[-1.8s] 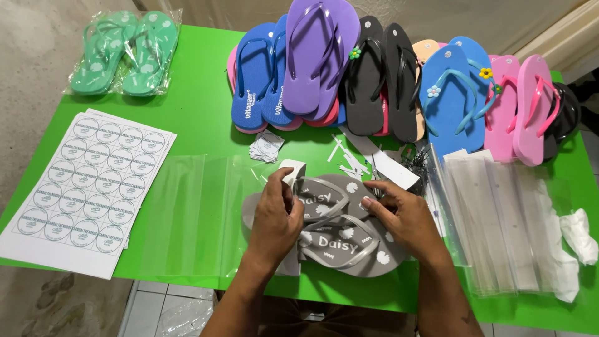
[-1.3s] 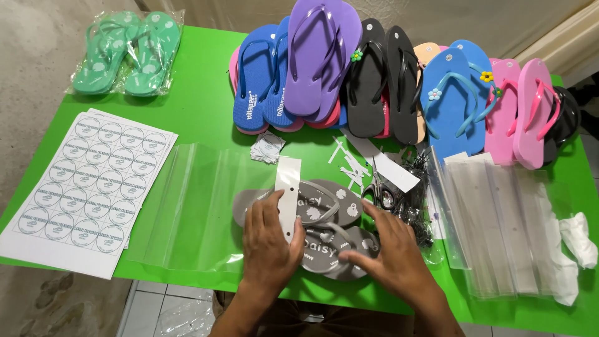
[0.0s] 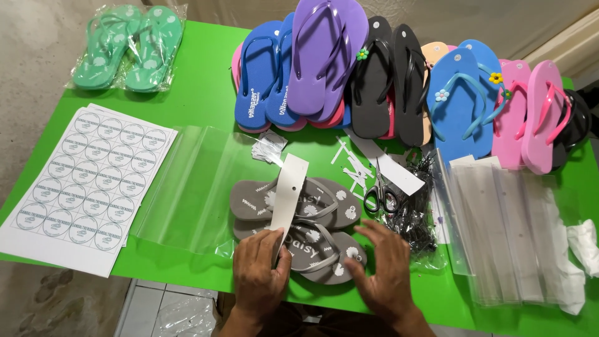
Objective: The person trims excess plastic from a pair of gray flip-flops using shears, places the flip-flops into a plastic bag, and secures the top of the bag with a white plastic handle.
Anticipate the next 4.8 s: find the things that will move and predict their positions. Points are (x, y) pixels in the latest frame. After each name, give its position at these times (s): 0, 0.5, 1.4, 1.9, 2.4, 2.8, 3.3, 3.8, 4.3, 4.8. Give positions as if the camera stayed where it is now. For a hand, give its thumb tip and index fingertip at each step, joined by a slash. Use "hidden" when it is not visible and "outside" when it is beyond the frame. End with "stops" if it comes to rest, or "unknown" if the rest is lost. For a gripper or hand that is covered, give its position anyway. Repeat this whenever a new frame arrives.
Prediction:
gray Daisy flip-flop (left foot): (298, 203) (296, 200) (293, 189) (286, 190) (278, 182) (283, 182) (272, 179) (273, 189) (272, 190) (280, 190)
gray Daisy flip-flop (right foot): (304, 251) (305, 247) (291, 233) (290, 232) (284, 233) (283, 232) (283, 231) (282, 237) stops
clear plastic bag with white header: (221, 195) (216, 197) (219, 197) (211, 203) (207, 212) (210, 211) (215, 208) (210, 224) stops
left hand: (284, 247)/(279, 231) (283, 242)/(260, 208) (286, 234)/(283, 227) (287, 221)/(272, 185) (289, 222)/(272, 188) (281, 183)/(267, 162) (289, 183)/(287, 188) (221, 148)/(189, 163) (142, 160)/(116, 132) (283, 171)/(260, 173)
right hand: (348, 263)/(358, 232) (319, 229)/(329, 178) (339, 266)/(342, 217) (327, 230)/(345, 184) (331, 203)/(342, 182) (328, 203)/(341, 186) (328, 206)/(341, 184) (324, 209)/(337, 183) stops

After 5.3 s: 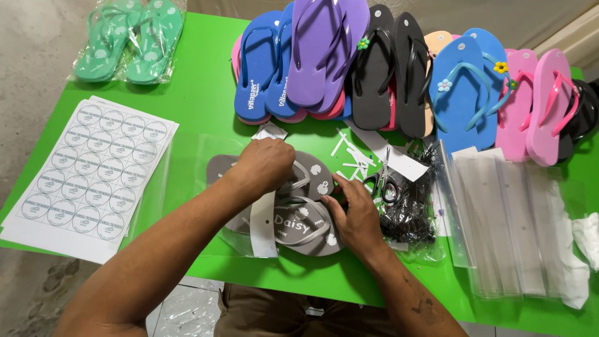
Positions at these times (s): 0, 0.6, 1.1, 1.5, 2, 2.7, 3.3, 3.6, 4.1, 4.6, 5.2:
gray Daisy flip-flop (left foot): (290, 180) (267, 180) (262, 177) (259, 160) (250, 162) (221, 176) (221, 167) (220, 172) (210, 169) (199, 179) (202, 179)
gray Daisy flip-flop (right foot): (283, 224) (284, 239) (281, 233) (269, 228) (260, 224) (241, 224) (234, 216) (224, 219) (207, 219) (211, 231) (213, 233)
clear plastic bag with white header: (212, 197) (209, 183) (213, 179) (220, 165) (221, 170) (223, 203) (220, 198) (220, 192) (216, 197) (212, 207) (217, 212)
left hand: (282, 167)/(277, 165) (278, 161)/(276, 168) (286, 164)/(282, 170) (283, 173)/(275, 173) (261, 229)/(257, 231) (298, 255)/(297, 256) (185, 170)/(155, 165) (263, 233)/(236, 226) (267, 265)/(265, 262) (307, 260)/(293, 256) (159, 181)/(125, 178)
right hand: (325, 199)/(334, 177) (312, 289)/(316, 230) (322, 268)/(305, 226) (299, 269)/(296, 228) (312, 263)/(297, 229) (299, 249)/(298, 236) (300, 238)/(296, 210) (294, 249)/(289, 229) (276, 243)/(287, 226) (301, 227)/(294, 219) (292, 223)/(290, 216)

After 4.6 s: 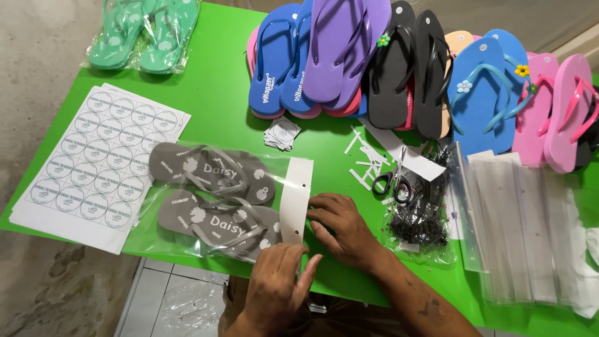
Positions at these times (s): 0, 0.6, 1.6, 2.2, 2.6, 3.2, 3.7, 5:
gray Daisy flip-flop (left foot): (213, 171) (213, 171) (236, 185) (238, 179) (243, 166) (221, 199) (250, 239) (257, 237)
gray Daisy flip-flop (right foot): (223, 225) (223, 227) (249, 242) (241, 234) (237, 222) (247, 252) (307, 233) (311, 233)
clear plastic bag with white header: (223, 200) (227, 206) (251, 218) (248, 211) (250, 202) (248, 222) (282, 229) (289, 230)
left hand: (319, 257)/(306, 253) (170, 171)/(136, 168) (182, 194)/(175, 194) (180, 222)/(175, 204) (175, 207)/(177, 204) (191, 280)/(187, 267) outside/(281, 317) (323, 157)/(326, 144)
right hand: (313, 225)/(306, 216) (303, 220)/(300, 213) (317, 245)/(306, 218) (321, 228)/(305, 221) (312, 221)/(302, 216) (331, 221)/(314, 214) (311, 153)/(310, 130) (344, 159)/(357, 140)

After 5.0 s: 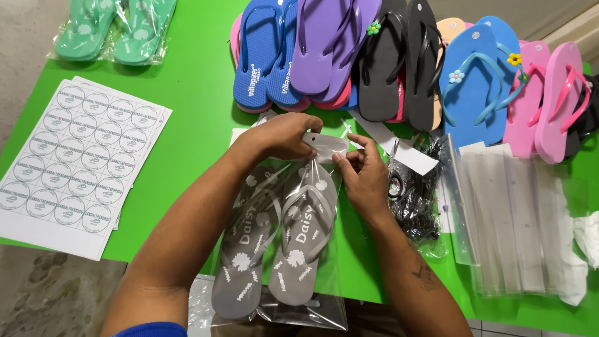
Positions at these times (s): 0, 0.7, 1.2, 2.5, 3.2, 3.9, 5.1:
gray Daisy flip-flop (left foot): (247, 239) (266, 238) (274, 239) (285, 251) stops
gray Daisy flip-flop (right foot): (303, 232) (320, 227) (325, 216) (339, 240) stops
clear plastic bag with white header: (281, 229) (294, 226) (300, 221) (311, 237) (312, 233) stops
small square logo label: hidden hidden hidden hidden hidden (252, 115) (353, 107)
left hand: (315, 153)/(317, 139) (321, 146)/(309, 138) (347, 128)/(329, 128) (271, 102)/(261, 115) (265, 129)/(253, 130) (246, 121)/(237, 126) (301, 153)/(292, 144)
right hand: (337, 155)/(349, 134) (350, 165)/(350, 173) (372, 280)/(374, 296) (387, 291)/(385, 308) (399, 267)/(391, 286) (395, 268)/(390, 289) (364, 108)/(366, 98)

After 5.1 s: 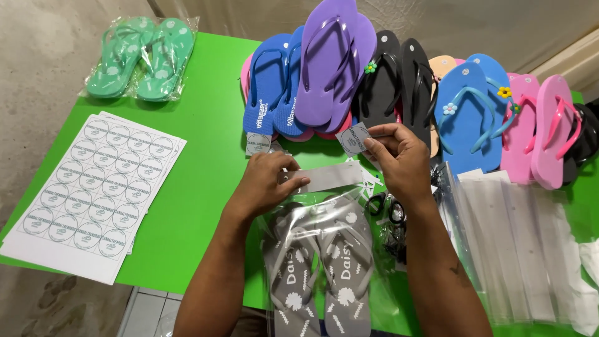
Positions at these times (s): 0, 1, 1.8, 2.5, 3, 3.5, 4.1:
gray Daisy flip-flop (left foot): (291, 276) (288, 277) (287, 278) (297, 270) (292, 235) (303, 227) (305, 225)
gray Daisy flip-flop (right foot): (345, 270) (344, 281) (343, 280) (352, 270) (344, 244) (357, 233) (359, 227)
clear plastic bag with white header: (318, 257) (316, 266) (316, 267) (323, 260) (322, 228) (333, 220) (335, 214)
small square logo label: (354, 139) (326, 216) (325, 226) (330, 215) (336, 191) (343, 179) (344, 175)
left hand: (306, 182)/(297, 174) (328, 183)/(324, 178) (322, 181)/(315, 175) (287, 177)/(271, 178) (291, 141)/(294, 148) (300, 142)/(303, 160) (294, 139)/(298, 150)
right hand: (364, 141)/(366, 132) (328, 168)/(350, 191) (330, 188)/(339, 193) (352, 186)/(353, 179) (383, 167)/(383, 167) (403, 153)/(393, 160) (401, 150)/(393, 157)

